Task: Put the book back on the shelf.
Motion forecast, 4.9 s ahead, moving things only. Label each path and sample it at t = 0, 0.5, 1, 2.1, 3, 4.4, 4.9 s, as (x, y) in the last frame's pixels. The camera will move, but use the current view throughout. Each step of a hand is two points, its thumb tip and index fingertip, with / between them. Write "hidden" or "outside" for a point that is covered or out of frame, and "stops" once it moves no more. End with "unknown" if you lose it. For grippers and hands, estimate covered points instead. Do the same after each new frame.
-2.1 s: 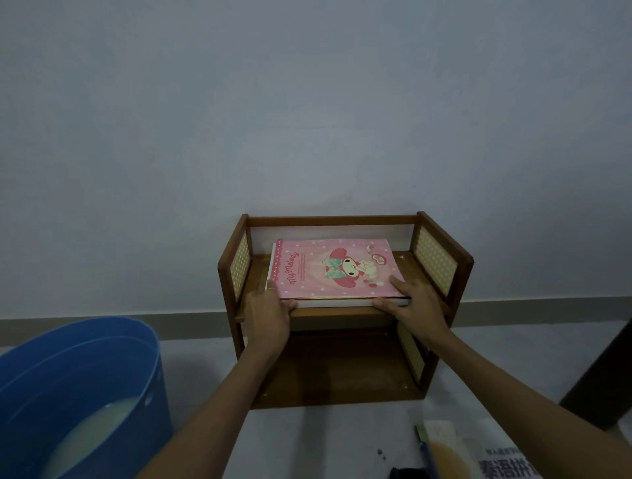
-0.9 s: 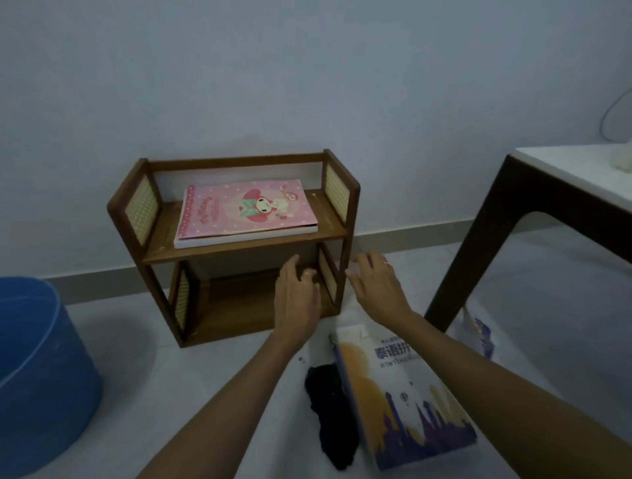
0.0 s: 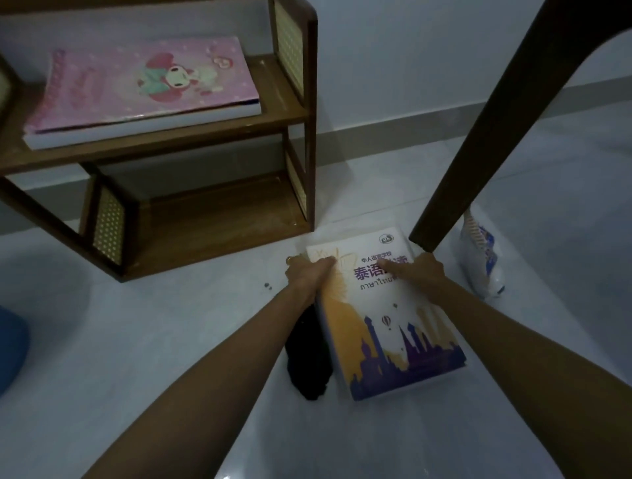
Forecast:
plastic-wrapped white, orange and purple book set: (383, 314) (401, 311) (154, 263) outside (19, 298) (63, 273) (112, 293)
left hand: (331, 258)/(299, 263) (344, 237)/(333, 240) (177, 168)/(150, 163) (89, 267)/(53, 241) (142, 226)/(123, 188) (53, 233)/(53, 218) (62, 290)/(72, 276)
right hand: (377, 261)/(406, 266) (398, 237)/(404, 254) (264, 171)/(289, 177) (196, 260)/(212, 222) (202, 256)/(208, 223) (145, 306)/(186, 313) (221, 269)/(236, 294)

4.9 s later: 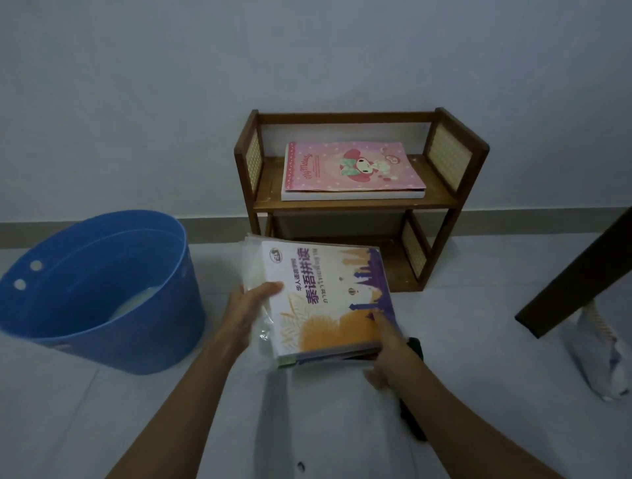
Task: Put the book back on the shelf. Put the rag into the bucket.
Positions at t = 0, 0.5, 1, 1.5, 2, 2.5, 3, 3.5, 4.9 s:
plastic-wrapped white, orange and purple book set: (323, 299) (337, 297) (352, 267) (346, 263) (343, 262) (343, 251) (344, 250) (336, 254) (336, 254)
dark rag: (413, 420) (413, 420) (413, 420) (413, 420) (413, 420) (413, 420) (413, 420) (413, 420) (370, 315)
left hand: (282, 290)/(279, 282) (295, 297)/(295, 295) (314, 266)/(314, 269) (300, 260)/(292, 265) (323, 288)/(311, 300) (319, 271)/(303, 280) (329, 280)/(330, 272) (347, 300)/(341, 303) (367, 300)/(359, 295)
right hand: (365, 303)/(362, 326) (389, 304)/(395, 309) (396, 285)/(400, 283) (384, 285)/(390, 283) (381, 286)/(402, 280) (386, 275)/(399, 277) (371, 276)/(368, 273) (385, 291)/(382, 290) (372, 303)/(367, 292)

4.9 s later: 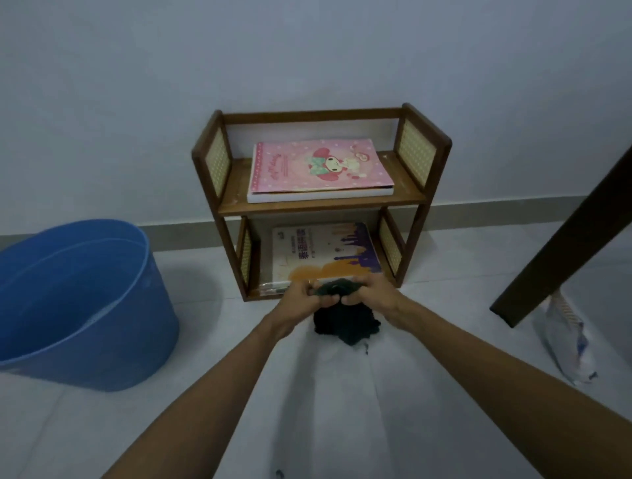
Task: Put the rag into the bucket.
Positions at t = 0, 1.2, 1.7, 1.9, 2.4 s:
dark rag: (345, 314) (129, 223) (114, 255) (115, 289) (109, 319)
left hand: (339, 300)/(331, 295) (73, 184)/(96, 223) (58, 211)/(102, 233) (82, 263)/(82, 273) (92, 278)/(85, 270)
right hand: (344, 302)/(340, 291) (121, 179)/(108, 176) (114, 206)/(112, 200) (111, 244)/(120, 232) (115, 288)/(105, 274)

